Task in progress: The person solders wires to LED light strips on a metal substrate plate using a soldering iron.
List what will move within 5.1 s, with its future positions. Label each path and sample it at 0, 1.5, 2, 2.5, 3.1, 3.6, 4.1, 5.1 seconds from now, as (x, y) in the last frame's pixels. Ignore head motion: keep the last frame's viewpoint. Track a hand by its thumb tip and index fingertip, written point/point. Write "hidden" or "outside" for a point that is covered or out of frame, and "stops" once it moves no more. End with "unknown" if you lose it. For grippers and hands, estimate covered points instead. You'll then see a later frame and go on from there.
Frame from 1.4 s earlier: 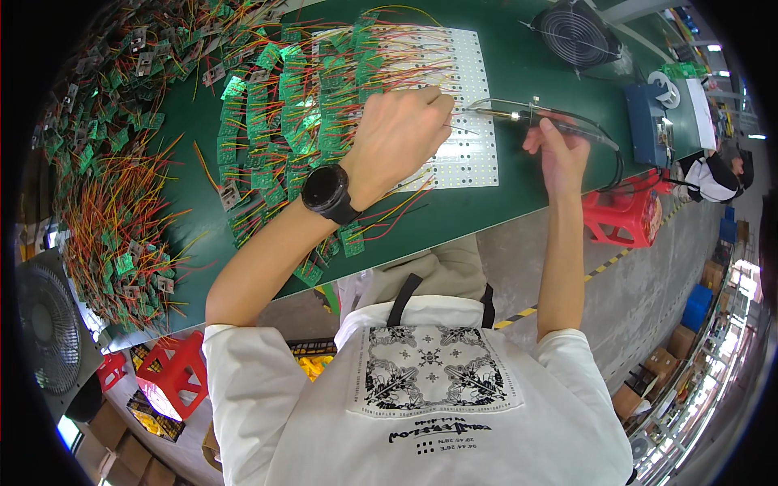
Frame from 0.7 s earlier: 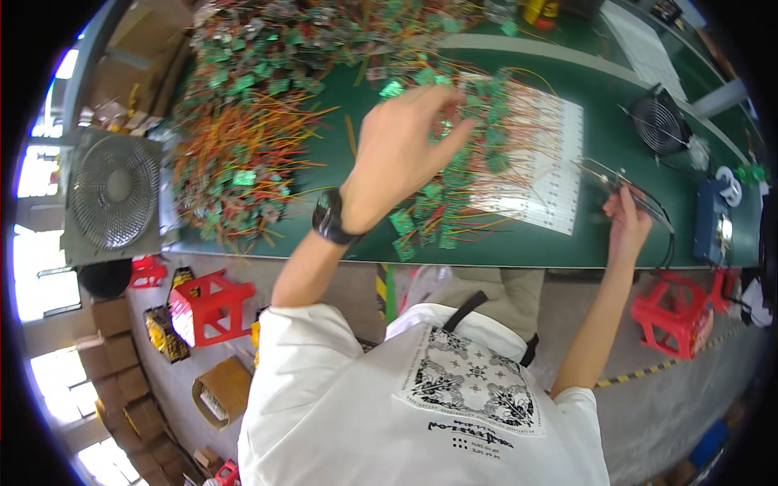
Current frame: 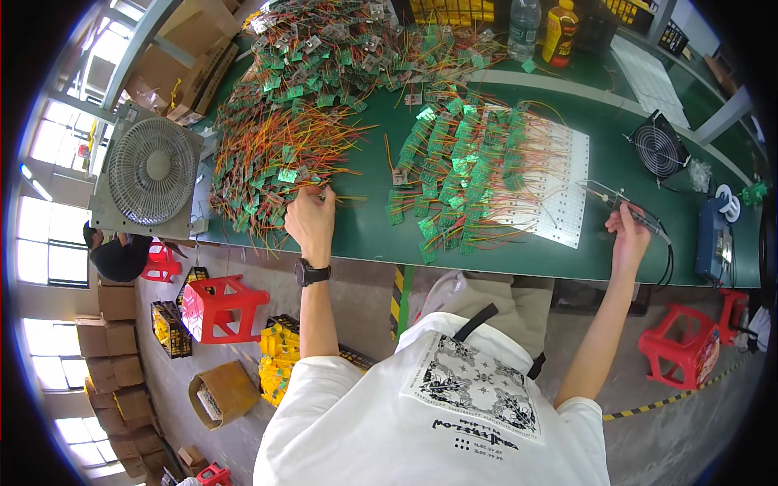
small green circuit board with red and yellow wires: (315, 192) (358, 191) (370, 178) hidden hidden (356, 152) stops
small green circuit board with red and yellow wires: hidden hidden hidden (325, 222) (351, 192) hidden hidden hidden
left hand: (328, 188)/(316, 194) (374, 192)/(357, 176) (379, 205)/(368, 206) (325, 154)/(334, 159) (361, 122)/(367, 118) (539, 150)/(543, 145) (570, 178)/(566, 188) (551, 190)/(548, 187)

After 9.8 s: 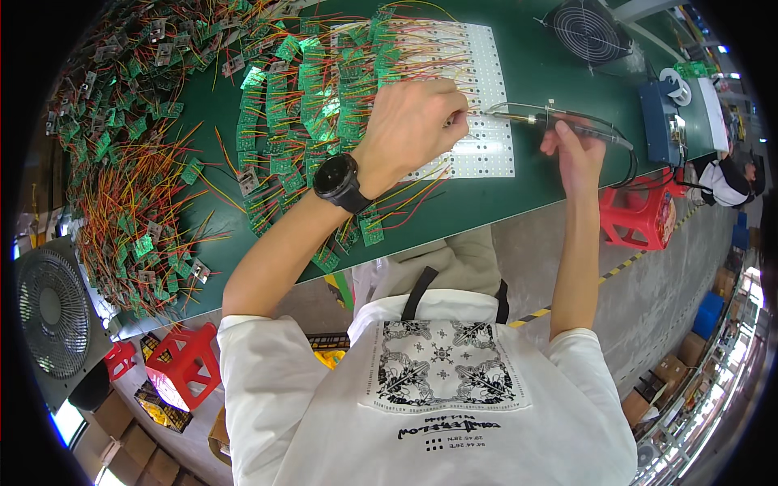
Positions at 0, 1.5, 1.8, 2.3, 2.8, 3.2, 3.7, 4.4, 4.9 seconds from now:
small green circuit board with red and yellow wires: (191, 170) (191, 170) (191, 170) (182, 172) (173, 175) (158, 189) (171, 209) hidden hidden
left hand: (460, 115)/(455, 112) (459, 114)/(455, 110) (471, 115)/(465, 97) (217, 148)/(212, 127) (194, 175)/(190, 157) (175, 184)/(167, 181) (189, 169)/(196, 155) (485, 138)/(483, 132) (465, 140)/(464, 133)

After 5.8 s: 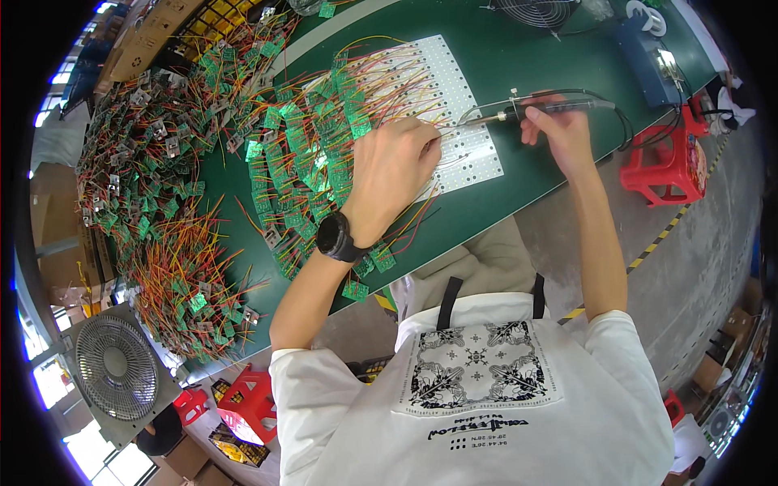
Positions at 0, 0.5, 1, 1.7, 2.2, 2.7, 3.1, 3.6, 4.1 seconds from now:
soldering iron with solder feeder: (531, 112) (540, 108) (540, 109) (538, 110) (545, 101) (545, 102) (541, 108) (539, 112) hidden
left hand: (434, 143)/(430, 138) (436, 134)/(433, 128) (436, 139)/(431, 137) (435, 138)/(431, 135) (439, 135)/(435, 131) (447, 133)/(439, 134) (445, 143)/(441, 139) unknown
right hand: (529, 110)/(524, 102) (534, 110)/(530, 98) (536, 112)/(530, 99) (535, 112)/(529, 99) (545, 102)/(535, 92) (542, 104)/(535, 92) (539, 110)/(533, 98) (536, 112)/(530, 101) unknown

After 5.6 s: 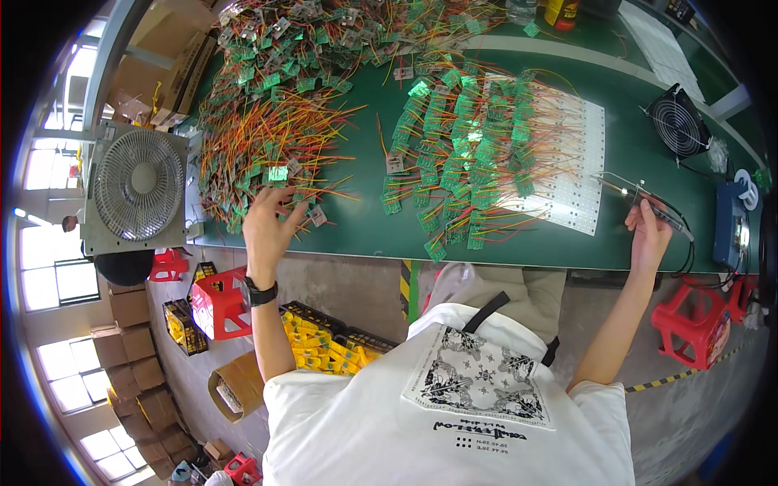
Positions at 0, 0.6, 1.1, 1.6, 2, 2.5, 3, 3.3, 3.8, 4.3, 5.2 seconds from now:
soldering iron with solder feeder: (646, 203) (646, 198) (645, 196) (645, 196) (644, 198) (645, 198) (647, 200) (653, 200) (647, 216) (641, 219) (639, 218)
small green circuit board with red and yellow wires: (286, 204) (304, 169) (352, 203) (355, 220) (385, 224) hidden hidden hidden hidden hidden hidden
left hand: (297, 205)/(289, 193) (310, 182)/(299, 156) (360, 213)/(346, 187) (361, 217)/(354, 212) (374, 207)/(380, 201) (483, 184)/(492, 168) (580, 186)/(576, 191) (564, 191)/(562, 187) (569, 184)/(567, 180) (557, 188)/(554, 187) (557, 187)/(554, 185)
right hand: (644, 203)/(643, 191) (642, 199)/(642, 189) (642, 197)/(641, 188) (643, 197)/(642, 187) (642, 198)/(640, 189) (642, 199)/(641, 190) (646, 201)/(644, 192) (649, 200)/(649, 192) (646, 216)/(647, 208) (639, 219)/(639, 209) (636, 218)/(639, 205)

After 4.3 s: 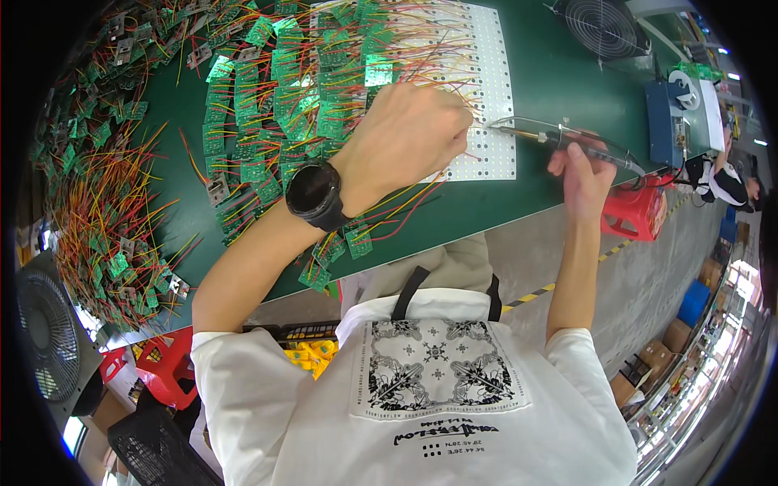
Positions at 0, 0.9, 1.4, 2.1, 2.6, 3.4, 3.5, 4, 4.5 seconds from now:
left hand: (455, 132)/(450, 130) (455, 129)/(449, 128) (487, 131)/(480, 122) (469, 132)/(461, 124) (467, 129)/(459, 121) (473, 131)/(463, 121) (470, 131)/(459, 122) (276, 158)/(264, 137) (170, 275)/(166, 267)

